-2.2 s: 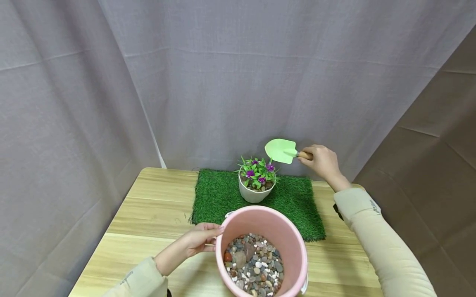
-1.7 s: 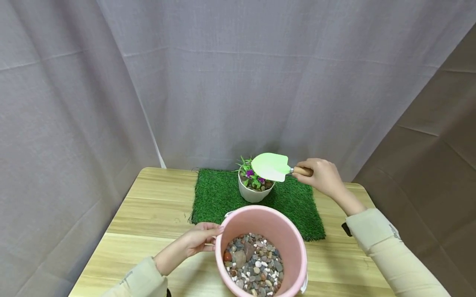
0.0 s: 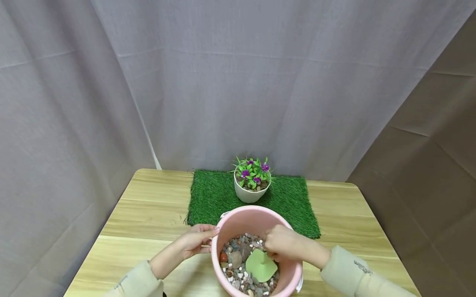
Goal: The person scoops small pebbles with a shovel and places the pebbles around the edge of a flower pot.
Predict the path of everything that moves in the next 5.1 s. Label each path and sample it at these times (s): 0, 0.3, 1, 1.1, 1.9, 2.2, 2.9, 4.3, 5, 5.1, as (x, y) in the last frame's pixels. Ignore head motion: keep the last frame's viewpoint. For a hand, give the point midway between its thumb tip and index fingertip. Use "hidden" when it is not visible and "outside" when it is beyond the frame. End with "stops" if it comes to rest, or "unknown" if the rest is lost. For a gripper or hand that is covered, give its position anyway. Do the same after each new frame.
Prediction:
green garden shovel with wooden handle: (263, 262) (264, 264) (255, 265) (255, 263) (256, 250) (259, 241) (264, 214) (258, 199) (255, 192) (255, 191)
scoop of gray and white pebbles: hidden hidden (240, 282) (239, 280) (237, 263) (239, 251) (244, 218) (244, 194) (244, 185) (244, 184)
right hand: (285, 249) (283, 252) (273, 254) (273, 252) (277, 240) (281, 232) (287, 212) (278, 203) (273, 199) (273, 198)

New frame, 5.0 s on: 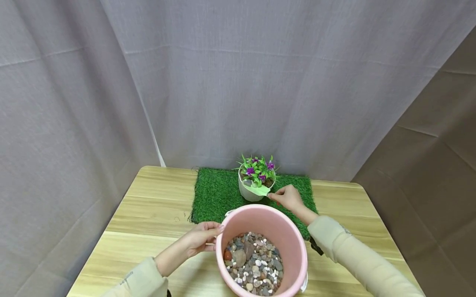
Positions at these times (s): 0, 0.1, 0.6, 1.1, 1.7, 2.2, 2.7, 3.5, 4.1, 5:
green garden shovel with wooden handle: (260, 191) (260, 189) (260, 187) (262, 187) (269, 204) (275, 223) (277, 260) (261, 269) (258, 261) (264, 239)
scoop of tan and white pebbles: hidden hidden hidden hidden hidden hidden hidden (248, 284) (242, 275) (244, 249)
right hand: (278, 197) (278, 196) (280, 191) (283, 192) (294, 204) (302, 218) (293, 244) (283, 252) (279, 247) (287, 230)

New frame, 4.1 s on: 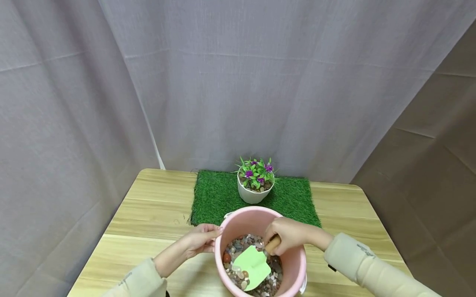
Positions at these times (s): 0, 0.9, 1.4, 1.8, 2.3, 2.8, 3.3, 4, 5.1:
green garden shovel with wooden handle: (257, 263) (262, 241) (267, 226) (277, 202) (291, 188) (291, 186) (269, 197) (252, 192) (258, 185)
scoop of tan and white pebbles: (241, 277) (243, 251) (247, 235) (258, 205) (273, 185) (275, 183) (253, 195) (238, 187) hidden
right hand: (277, 249) (285, 232) (291, 220) (302, 201) (314, 189) (313, 188) (291, 198) (271, 196) (271, 186)

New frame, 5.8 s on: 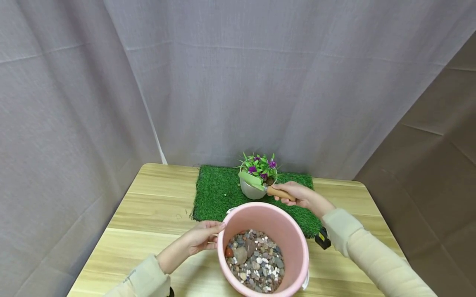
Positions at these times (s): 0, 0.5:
green garden shovel with wooden handle: (263, 187) (279, 198)
right hand: (278, 190) (295, 203)

